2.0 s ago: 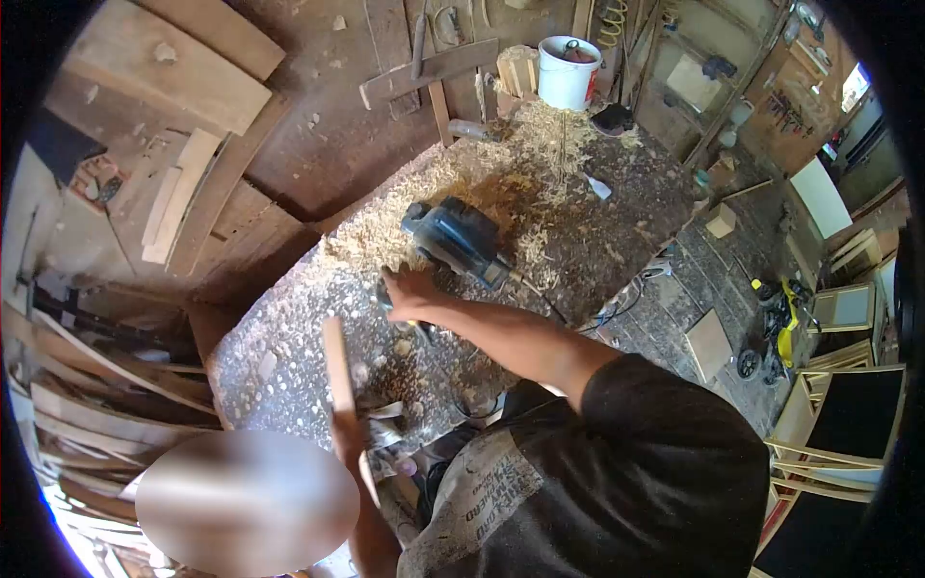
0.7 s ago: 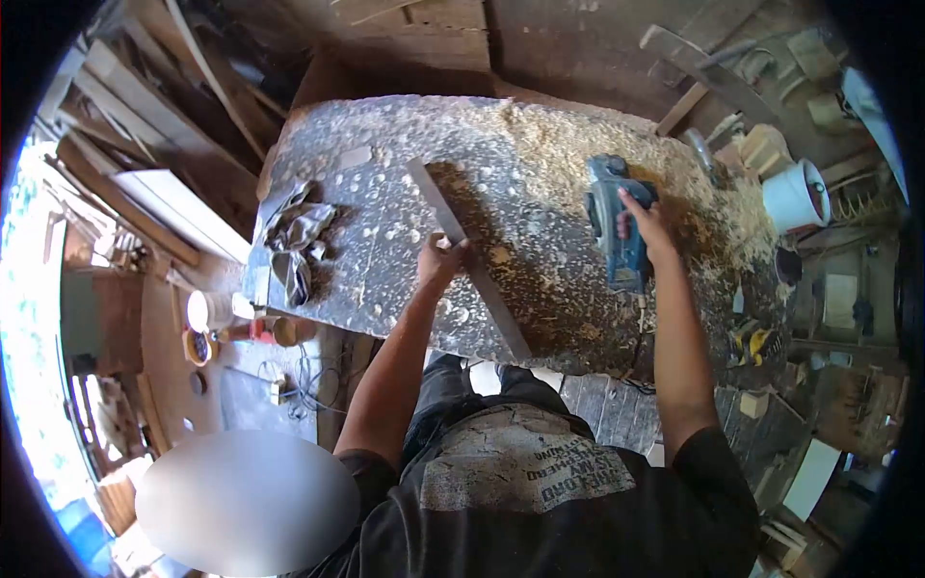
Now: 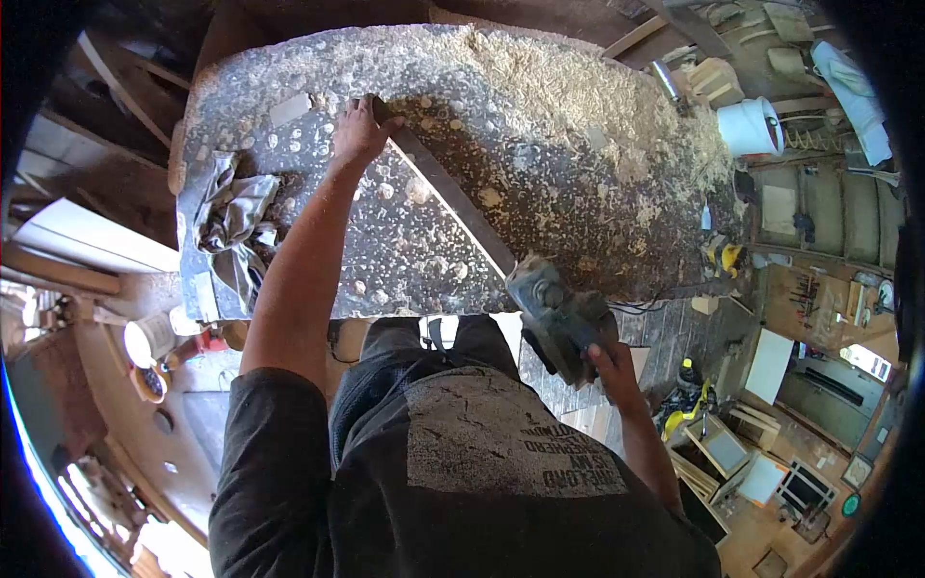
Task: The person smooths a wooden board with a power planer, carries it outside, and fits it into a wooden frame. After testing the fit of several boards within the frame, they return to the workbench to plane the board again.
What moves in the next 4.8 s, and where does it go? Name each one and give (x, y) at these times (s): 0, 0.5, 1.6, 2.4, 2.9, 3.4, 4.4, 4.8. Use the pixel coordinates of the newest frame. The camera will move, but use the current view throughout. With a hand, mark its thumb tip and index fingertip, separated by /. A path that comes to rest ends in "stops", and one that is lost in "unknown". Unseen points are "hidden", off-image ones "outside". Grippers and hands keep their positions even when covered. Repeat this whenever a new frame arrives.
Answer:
pale wooden board: (448, 192) (428, 178) (432, 202) (427, 204) (458, 216) (442, 198) (434, 196) (434, 200)
blue power planer: (558, 316) (531, 287) (388, 133) (575, 223) (573, 320) (539, 319) (370, 100) (516, 172)
left hand: (398, 121)/(368, 98) (398, 121)/(369, 97) (372, 229)/(370, 233) (439, 179)/(395, 167) (407, 134)/(371, 111) (405, 130)/(379, 97) (287, 178)/(303, 183) (418, 183)/(372, 174)
right hand: (594, 341)/(586, 353) (560, 313)/(559, 330) (378, 86)/(397, 128) (581, 230)/(594, 246) (589, 356)/(597, 346) (547, 358)/(553, 348) (335, 73)/(370, 92) (512, 172)/(531, 185)

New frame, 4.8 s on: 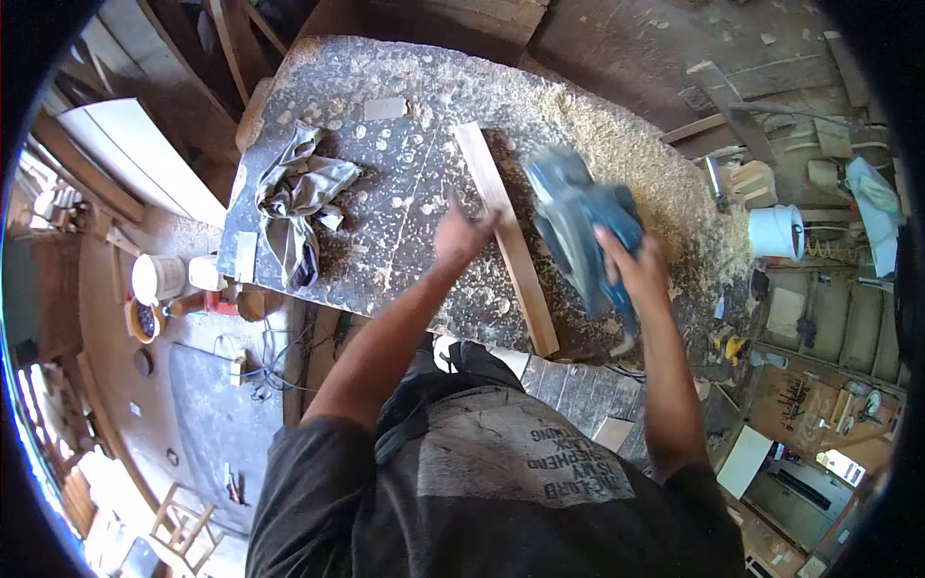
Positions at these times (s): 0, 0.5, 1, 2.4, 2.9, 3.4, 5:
pale wooden board: (507, 236) (513, 242) (506, 236) (503, 231) (497, 237) (484, 272) (298, 537)
blue power planer: (585, 231) (597, 360) (576, 366) (454, 126) (649, 231) (654, 237) (679, 313)
left hand: (492, 216)/(449, 195) (494, 203)/(455, 178) (468, 160)/(451, 126) (418, 210)/(410, 202) (524, 261)/(499, 261) (481, 276)/(490, 279) (286, 538)/(291, 518)
right hand: (593, 231)/(601, 247) (615, 391)/(618, 388) (588, 400)/(592, 393) (444, 101)/(460, 110) (666, 199)/(665, 209) (676, 203)/(669, 212) (573, 257)/(601, 245)

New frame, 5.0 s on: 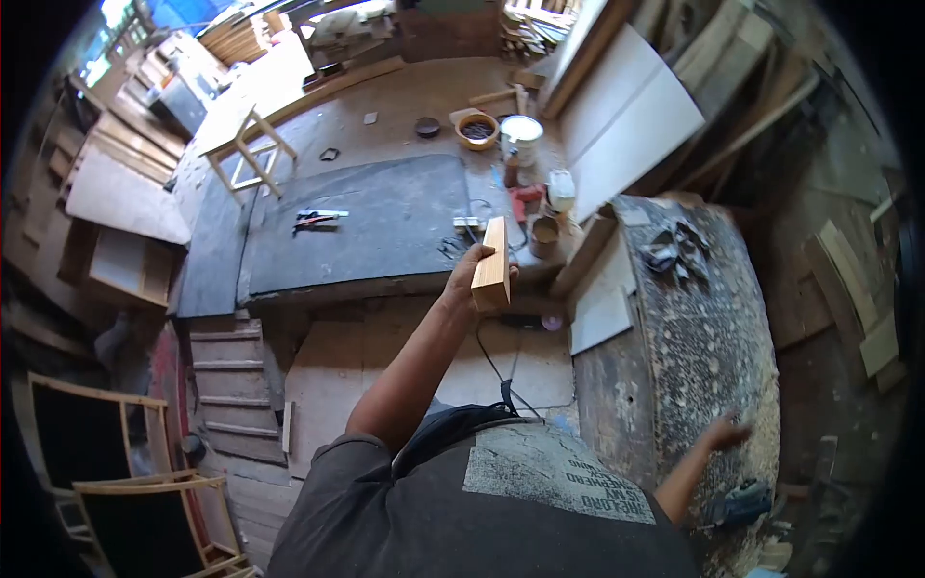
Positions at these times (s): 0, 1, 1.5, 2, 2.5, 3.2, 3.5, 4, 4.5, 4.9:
pale wooden board: (493, 260) (183, 201) (136, 154) (129, 126) (131, 124) (180, 58) (212, 40) (263, 29) (287, 4) outside
left hand: (490, 245)/(509, 255) (210, 215)/(202, 218) (158, 183)/(155, 186) (132, 157)/(132, 157) (132, 136)/(133, 133) (175, 55)/(176, 52) (187, 71)/(187, 74) (215, 57)/(213, 61) outside/(263, 1) outside
right hand: (739, 410)/(751, 421) (385, 238)/(396, 237) (129, 134)/(129, 136) (138, 101)/(137, 109) (155, 95)/(158, 101) (187, 65)/(192, 68) (213, 42)/(213, 47) (258, 33)/(264, 33) (286, 6)/(291, 6) outside

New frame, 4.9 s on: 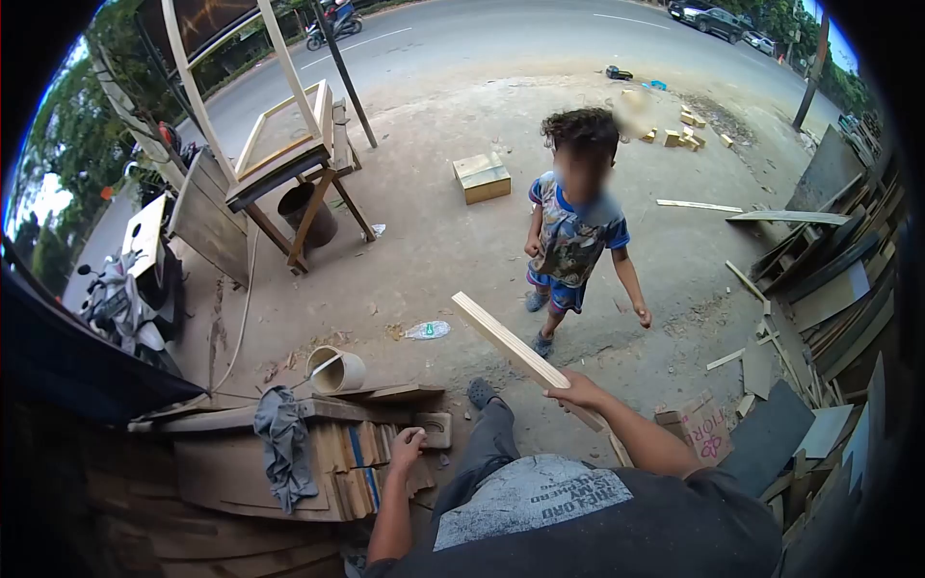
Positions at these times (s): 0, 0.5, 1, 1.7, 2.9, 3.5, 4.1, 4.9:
pale wooden board: (523, 355) (432, 180) (372, 114) (339, 99) (269, 140) (271, 144) (271, 147) (271, 153)
orange-brown wooden slat: (277, 156) (277, 156) (277, 156) (276, 155) (281, 129) stops
left hand: (422, 431)/(423, 430) (366, 200)/(370, 205) (307, 187)/(307, 193) (281, 144)/(263, 157) (284, 142)/(283, 148) (312, 127)/(303, 132) stops
right hand: (545, 397)/(550, 386) (455, 180)/(452, 204) (387, 114)/(396, 124) (347, 97)/(351, 103) (282, 132)/(278, 136) (280, 139)/(280, 141) (279, 142)/(278, 145) (284, 148)/(280, 148)

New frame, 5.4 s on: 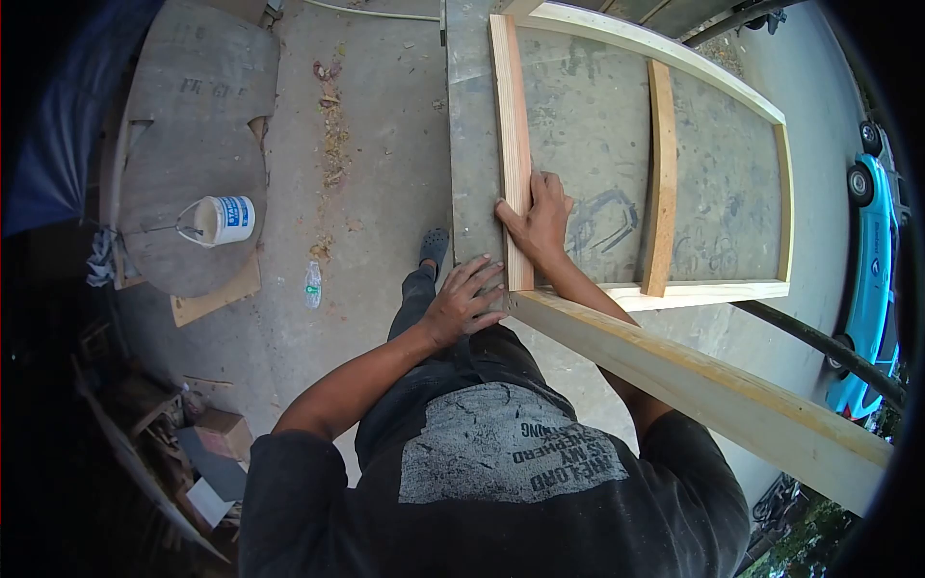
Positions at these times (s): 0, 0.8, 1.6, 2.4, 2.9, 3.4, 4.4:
pale wooden board: (515, 147) (520, 147) (523, 145) (523, 146) (523, 148) (522, 147) (524, 119)
left hand: (500, 317)/(502, 289) (500, 318)/(507, 285) (495, 317)/(512, 289) (506, 318)/(509, 288) (505, 318)/(511, 292) (494, 311)/(508, 280) (499, 26)/outside
right hand: (502, 203)/(528, 182) (508, 206)/(536, 172) (510, 206)/(538, 166) (511, 204)/(535, 166) (509, 206)/(537, 166) (509, 209)/(539, 167) (513, 202)/(541, 159)

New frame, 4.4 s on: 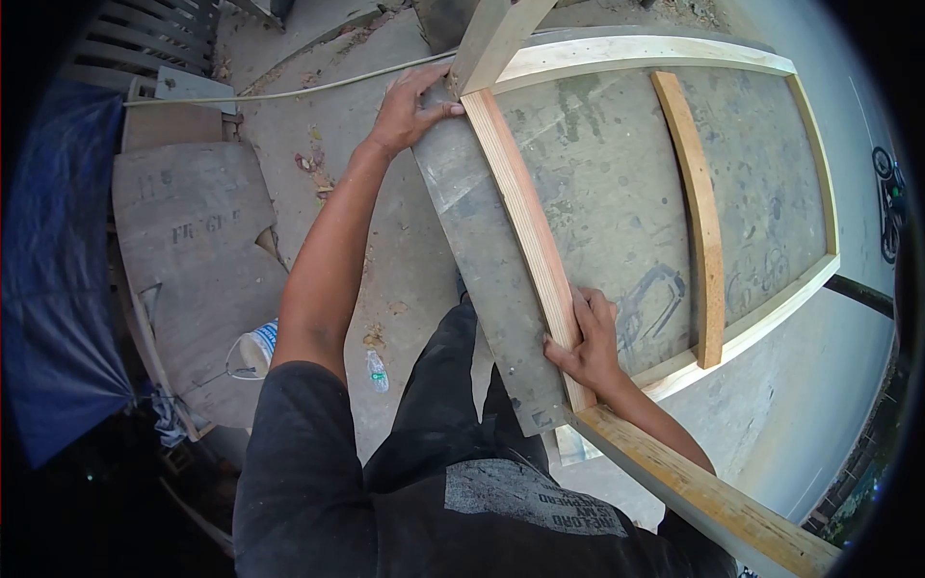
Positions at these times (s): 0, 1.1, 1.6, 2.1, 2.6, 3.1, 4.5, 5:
pale wooden board: (536, 234) (535, 239) (535, 239) (533, 241) (543, 242) (549, 241) (585, 202) (535, 217)
left hand: (464, 112)/(455, 64) (459, 103)/(452, 64) (463, 108)/(452, 65) (479, 112)/(453, 68) (480, 112)/(454, 64) (487, 108)/(449, 63) (337, 259)/(332, 245) (415, 94)/(422, 53)
right hand: (551, 343)/(569, 282) (550, 344)/(571, 283) (549, 337)/(569, 282) (540, 342)/(567, 285) (574, 332)/(576, 278) (688, 357)/(686, 344) (604, 314)/(635, 296) (559, 339)/(595, 300)

